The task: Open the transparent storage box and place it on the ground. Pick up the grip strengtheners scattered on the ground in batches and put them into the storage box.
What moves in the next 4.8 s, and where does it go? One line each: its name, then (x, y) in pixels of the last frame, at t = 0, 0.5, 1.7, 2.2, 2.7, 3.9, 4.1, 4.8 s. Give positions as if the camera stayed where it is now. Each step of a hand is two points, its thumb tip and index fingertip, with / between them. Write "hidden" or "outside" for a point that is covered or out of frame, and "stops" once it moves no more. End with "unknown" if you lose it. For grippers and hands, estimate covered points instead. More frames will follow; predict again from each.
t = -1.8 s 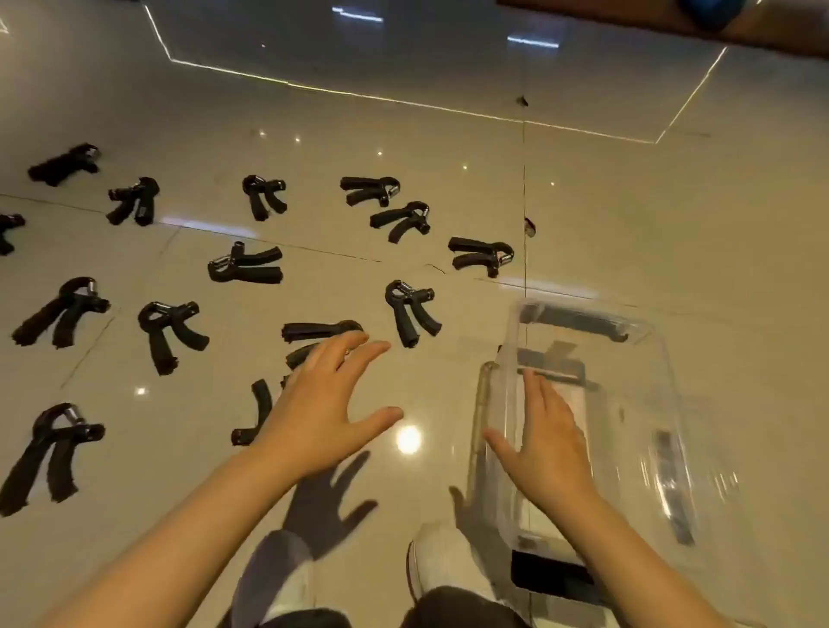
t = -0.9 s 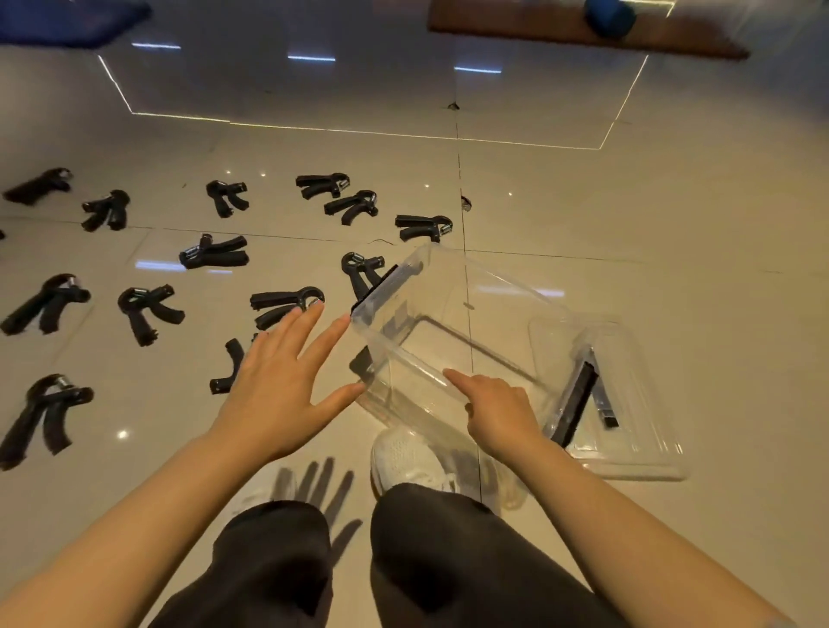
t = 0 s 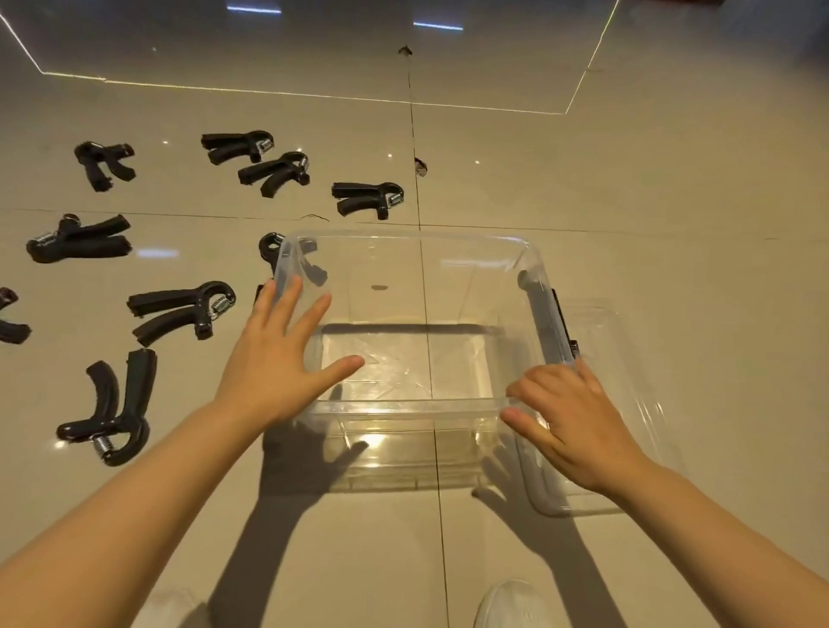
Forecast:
transparent storage box: (414, 356) (506, 376) stops
black grip strengthener: (114, 408) (114, 408) (114, 408) (114, 408) (122, 384) (166, 470) (173, 474) (187, 429)
black grip strengthener: (184, 311) (184, 311) (184, 311) (184, 311) (182, 307) (287, 406) (277, 409) (289, 390)
left hand: (361, 357)/(327, 284) (524, 421)/(472, 320) outside (40, 440)/(25, 390) (123, 409)/(136, 380) (173, 457)/(142, 445) (142, 452)/(108, 413) (164, 451)/(138, 420)
right hand: (505, 406)/(508, 405) (658, 431)/(641, 431) (232, 399)/(216, 305) (176, 411)/(150, 357) (154, 339)/(139, 312) (286, 454)/(261, 400) (257, 442)/(247, 383) (240, 362)/(250, 317)

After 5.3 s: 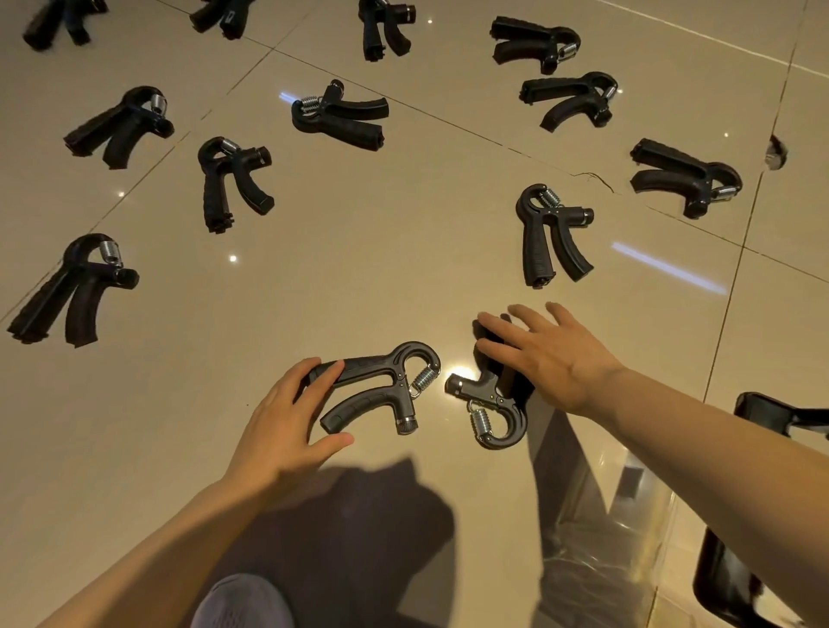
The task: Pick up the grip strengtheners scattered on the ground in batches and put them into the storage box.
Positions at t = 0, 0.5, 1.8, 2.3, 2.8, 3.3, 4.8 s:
black grip strengthener: (378, 388) (376, 383) hidden hidden outside outside outside
black grip strengthener: (494, 388) (500, 408) hidden hidden hidden outside outside
right hand: (530, 372)/(476, 334) (538, 419)/(520, 370) unknown

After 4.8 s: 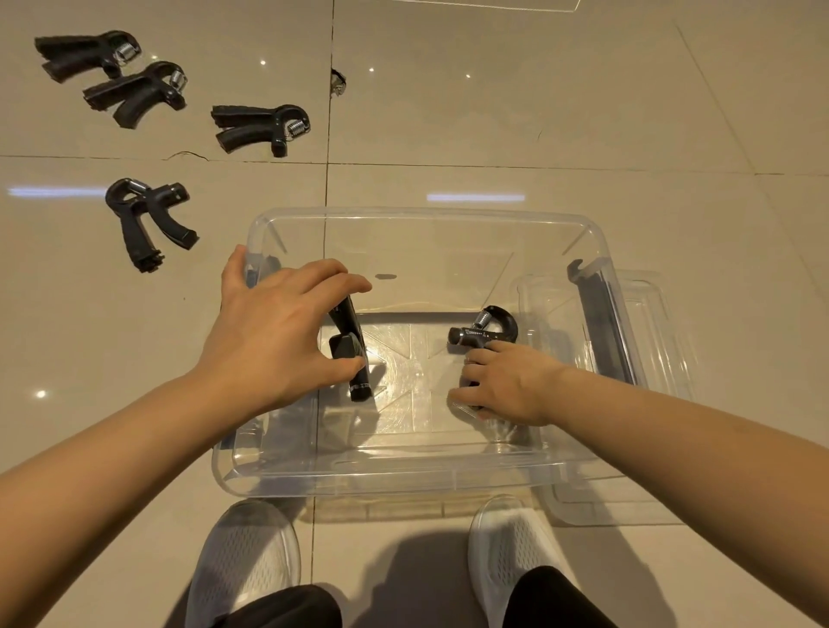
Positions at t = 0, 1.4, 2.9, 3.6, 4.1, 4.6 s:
black grip strengthener: (350, 343) (329, 291) (390, 373) (391, 372) (415, 370) (421, 374)
black grip strengthener: (490, 343) (447, 391) (488, 385) stops
left hand: (373, 352)/(368, 285) (367, 288)/(320, 190) (349, 354)/(316, 271) (351, 353)/(322, 269) (349, 351)/(323, 273) (347, 349)/(326, 276)
right hand: (470, 403)/(450, 386) (352, 307)/(340, 275) (462, 400)/(468, 352) (424, 377)/(376, 362) (452, 373)/(419, 360) (468, 357)/(452, 322)

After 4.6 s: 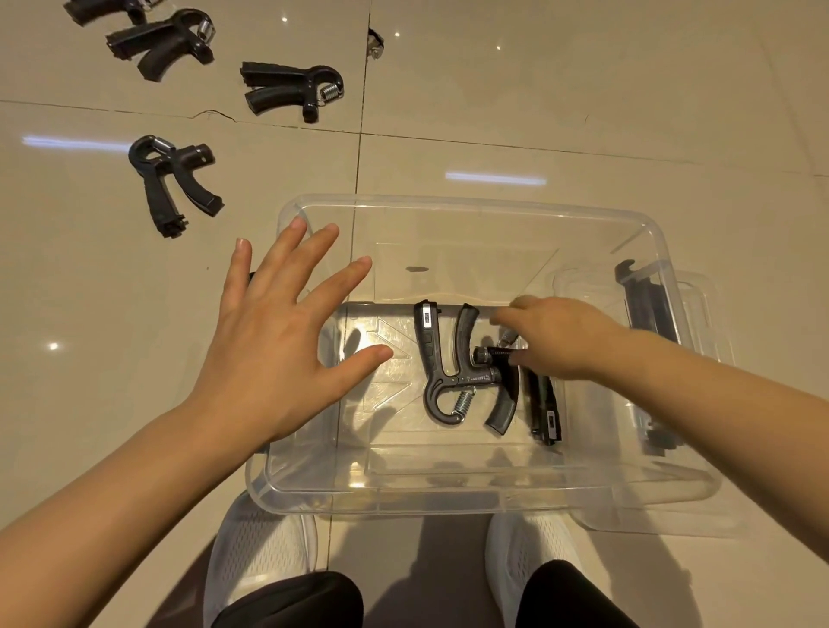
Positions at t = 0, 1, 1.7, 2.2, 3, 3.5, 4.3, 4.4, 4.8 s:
left hand: (391, 341)/(368, 259) (390, 345)/(377, 270) (369, 335)/(370, 264) unknown
right hand: (502, 352)/(486, 313) (454, 386)/(415, 348) (462, 351)/(426, 303) unknown

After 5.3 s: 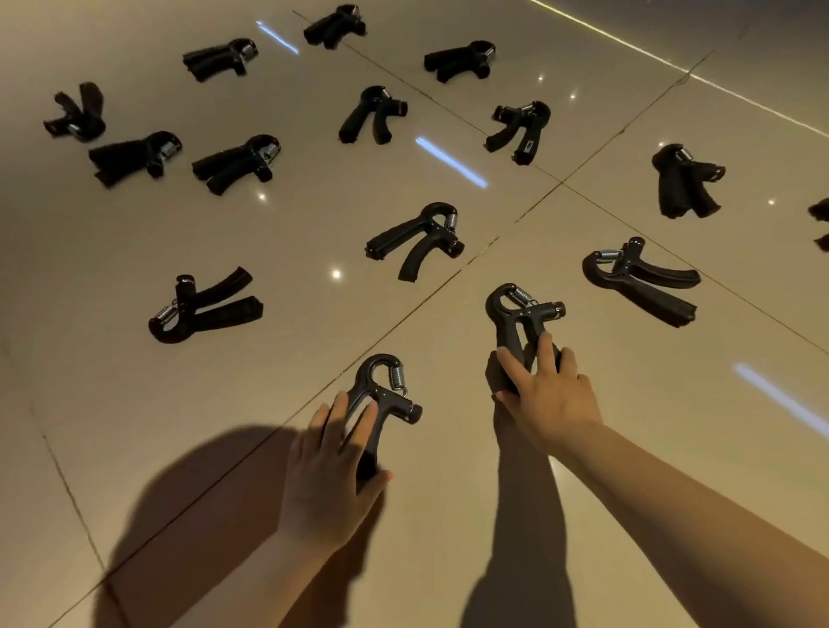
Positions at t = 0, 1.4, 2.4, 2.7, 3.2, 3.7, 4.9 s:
black grip strengthener: (376, 408) (426, 380) (384, 415) (358, 530) hidden hidden hidden
black grip strengthener: (525, 326) (544, 377) (546, 402) (570, 535) hidden hidden hidden
left hand: (393, 473)/(368, 401) (471, 411)/(444, 345) (435, 436)/(438, 406) (433, 584)/(429, 535) unknown
right hand: (499, 382)/(503, 344) (520, 383)/(546, 339) (520, 394)/(534, 373) (561, 498)/(586, 493) unknown

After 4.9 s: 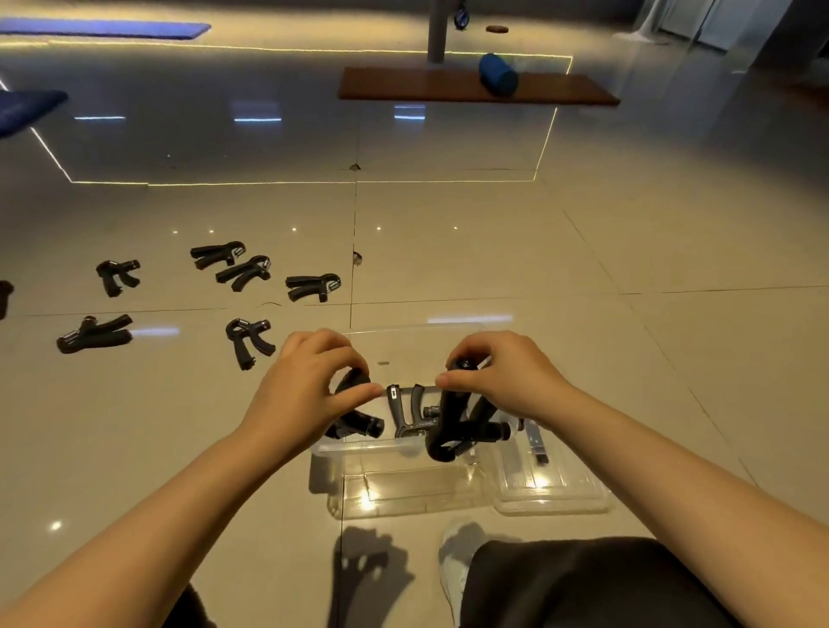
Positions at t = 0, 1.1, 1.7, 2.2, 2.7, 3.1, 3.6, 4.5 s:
black grip strengthener: (352, 408) (361, 407) (371, 385) (371, 373) (385, 371) (365, 373) (363, 391) (362, 408)
black grip strengthener: (462, 414) (426, 404) (408, 399) (408, 399) (408, 399) (408, 399) (408, 399) (420, 409)
left hand: (388, 388)/(372, 372) (384, 411)/(373, 405) (376, 371)/(375, 364) (359, 366)/(354, 345) (349, 392)/(340, 359) (360, 390)/(355, 376) (336, 391)/(328, 367) (367, 413)/(364, 390)
right hand: (434, 376)/(445, 365) (433, 424)/(432, 406) (383, 407)/(380, 386) (382, 367)/(380, 362) (397, 361)/(399, 347) (376, 370)/(368, 353) (362, 403)/(354, 392) (417, 419)/(425, 389)

